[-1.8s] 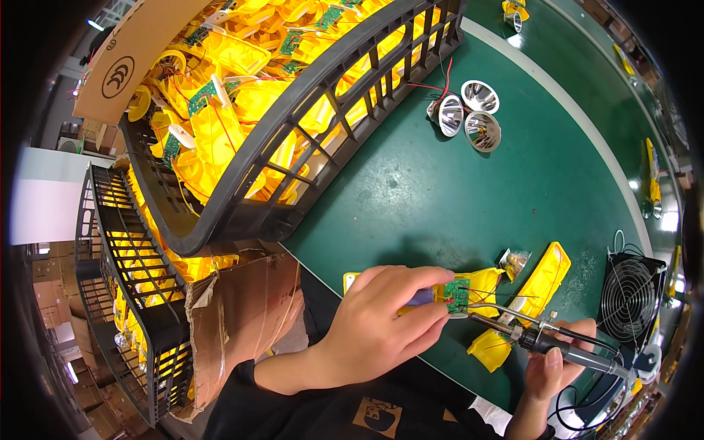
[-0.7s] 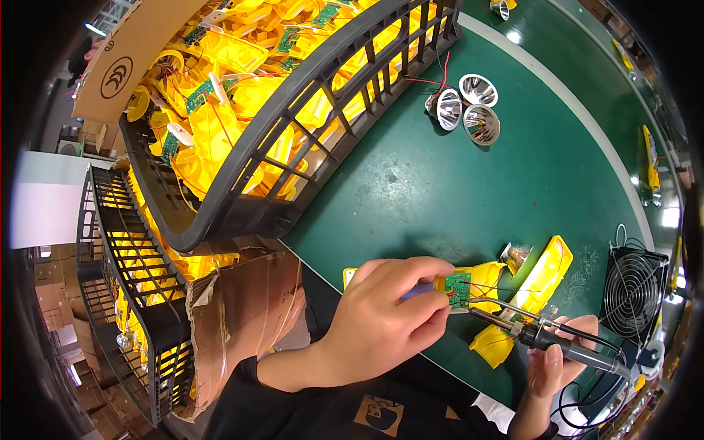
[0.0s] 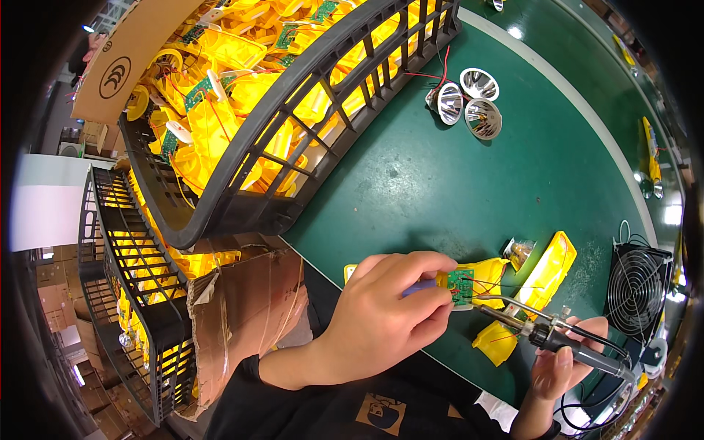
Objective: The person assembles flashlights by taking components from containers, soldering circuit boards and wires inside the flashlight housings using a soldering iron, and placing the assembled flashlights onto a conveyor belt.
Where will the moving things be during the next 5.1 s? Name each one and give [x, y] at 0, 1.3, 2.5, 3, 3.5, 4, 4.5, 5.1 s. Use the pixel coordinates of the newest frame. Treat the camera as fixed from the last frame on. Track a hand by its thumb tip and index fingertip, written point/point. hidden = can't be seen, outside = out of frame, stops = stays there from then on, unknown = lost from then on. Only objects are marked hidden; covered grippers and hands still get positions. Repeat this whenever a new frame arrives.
soldering iron: [563, 344] [565, 394] [563, 389] [570, 390] [566, 388] [553, 387] [555, 395] hidden
yellow flashlight half with battery and reflector: hidden [427, 274] [553, 28] stops
yellow housing with circuit board: [531, 295] [531, 295] [531, 295] [526, 294] [512, 279] hidden [643, 388] hidden
right hand: [566, 348]/[575, 328] [566, 393]/[568, 384] [568, 393]/[566, 383] [569, 388]/[566, 380] [567, 385]/[573, 383] [552, 379]/[558, 375] [549, 374]/[559, 365] [574, 381]/[571, 376]

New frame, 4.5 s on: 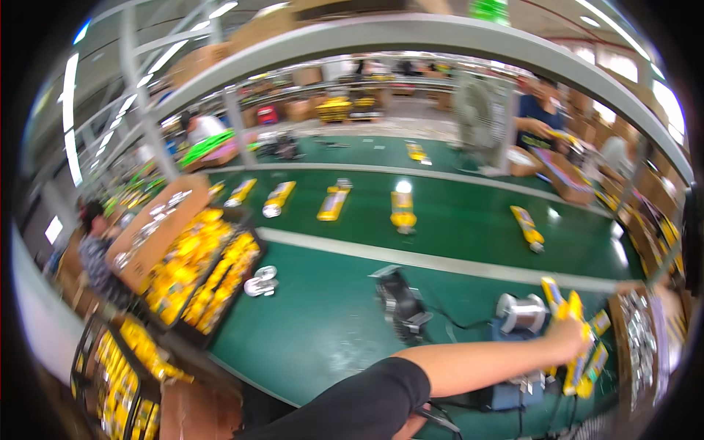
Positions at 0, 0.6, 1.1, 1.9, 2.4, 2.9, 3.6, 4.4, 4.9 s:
soldering iron: [431, 416] hidden hidden [401, 390] [408, 392] [417, 396] [425, 401] [389, 363] [374, 372]
yellow housing with circuit board and wires: hidden hidden hidden [198, 227] [260, 309] [316, 350] stops
yellow housing with circuit board and wires: hidden hidden hidden [203, 235] [252, 310] [294, 323] [278, 320] stops
silver reflector cup with wires: [254, 287] [254, 287] [254, 287] [254, 287] [254, 287] [254, 287] [253, 282] [286, 386] [295, 383]
left hand: [587, 345]/[571, 345] [205, 255]/[207, 249] [219, 282]/[234, 257] [208, 239]/[208, 216] [285, 287]/[287, 284] [320, 315]/[298, 294] [247, 273]/[250, 273] [297, 377]/[293, 374] [303, 374]/[298, 372]
right hand: [393, 401]/[408, 393] [414, 392]/[415, 392] [417, 392]/[418, 394] [413, 393]/[415, 394] [418, 396]/[417, 396] [428, 402]/[425, 399] [428, 399]/[427, 397] [383, 359]/[403, 356] [367, 368]/[387, 365]

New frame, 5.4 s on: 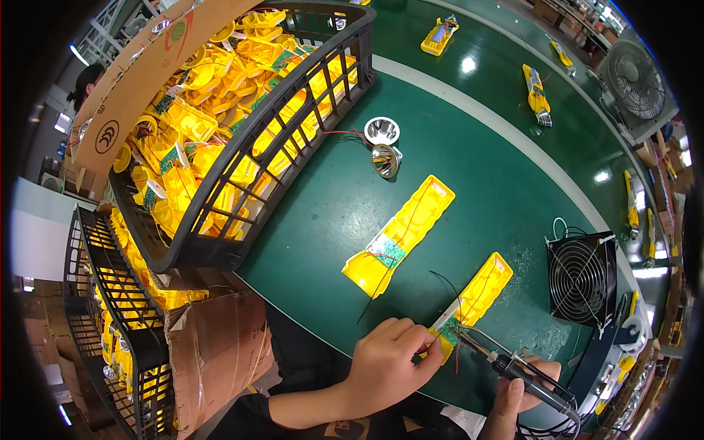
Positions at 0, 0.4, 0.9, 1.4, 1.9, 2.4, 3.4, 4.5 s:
soldering iron: [519, 375] [517, 377] [517, 376] [520, 377] [536, 381] [553, 387] [543, 391] [527, 399]
yellow housing with circuit board and wires: [469, 306] [468, 306] [469, 306] [470, 306] [468, 307] [466, 307] [450, 330] [450, 330]
right hand: [518, 380]/[532, 367] [512, 380]/[530, 369] [510, 379]/[528, 368] [516, 383]/[533, 370] [539, 387]/[550, 376] [559, 396]/[567, 387] [550, 393]/[555, 386] [529, 399]/[537, 394]

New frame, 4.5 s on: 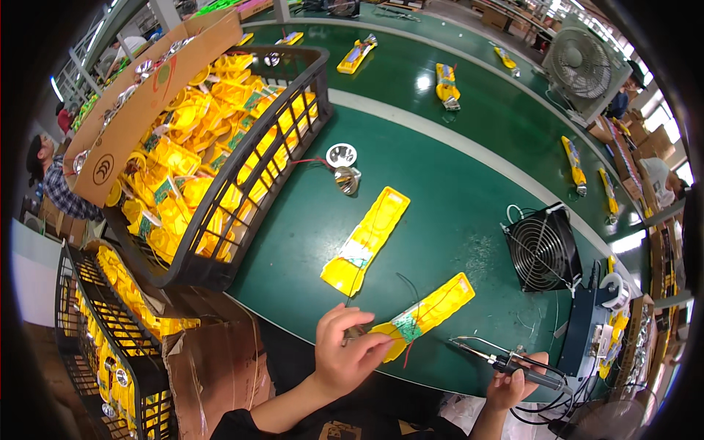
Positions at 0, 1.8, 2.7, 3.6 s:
soldering iron: [517, 368] [486, 359] [478, 318] hidden
yellow housing with circuit board and wires: [425, 316] hidden [421, 322] [343, 280]
right hand: [519, 367]/[526, 363] [482, 365]/[498, 352] [519, 344]/[525, 335] [545, 302]/[549, 292]

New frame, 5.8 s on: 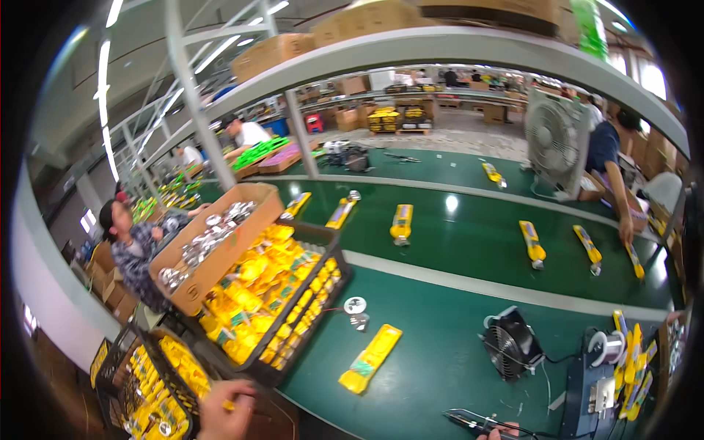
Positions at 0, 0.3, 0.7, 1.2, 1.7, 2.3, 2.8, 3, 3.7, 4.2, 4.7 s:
soldering iron: [484, 427] [489, 421] hidden hidden hidden hidden hidden hidden [512, 438] [510, 438] [512, 417]
yellow flashlight half with battery and reflector: [531, 242] [531, 242] [529, 243] [469, 252] [424, 315] [421, 388] [403, 400] stops
left hand: [235, 398]/[234, 388] [514, 275]/[515, 271] [527, 252]/[526, 257] [453, 256]/[448, 254] [391, 300]/[398, 298] [426, 368]/[433, 372] [368, 394]/[372, 374] [381, 432]/[376, 407] [347, 412]/[356, 404] [364, 412]/[370, 402] [400, 409]/[405, 403]
right hand: [490, 431]/[498, 424] [505, 438]/[511, 433] [507, 433]/[507, 433] [511, 431]/[513, 428] [525, 433]/[527, 428] outside/[541, 438] [520, 438]/[525, 427] [516, 433]/[519, 427] outside/[528, 429] outside/[525, 430] [516, 413]/[522, 404]

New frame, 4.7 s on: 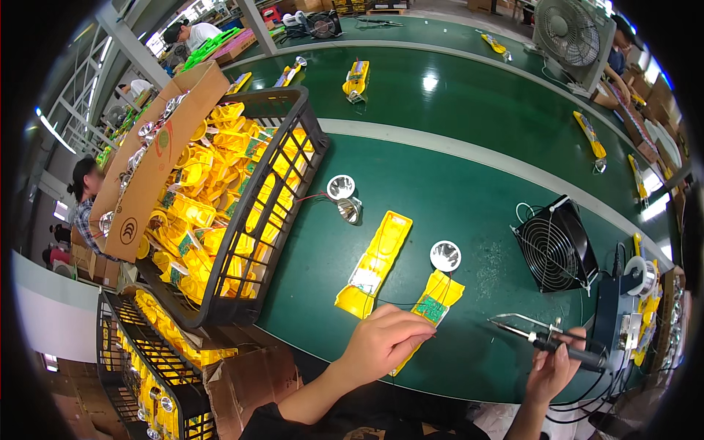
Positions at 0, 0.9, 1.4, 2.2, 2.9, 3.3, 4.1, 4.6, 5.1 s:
soldering iron: [559, 348] [542, 314] [520, 320] [514, 321] [535, 320] [549, 317] [544, 319] [535, 322] [504, 331]
yellow flashlight half with battery and reflector: [427, 316] [430, 311] [429, 310] [428, 310] [428, 310] [424, 317] [391, 327] [398, 325] [399, 323]
right hand: [566, 344]/[569, 331] [547, 311]/[550, 304] [522, 318]/[530, 309] [514, 318]/[526, 308] [543, 319]/[551, 308] [553, 314]/[560, 307] [548, 317]/[552, 307] [541, 322]/[546, 311] [497, 331]/[508, 318]

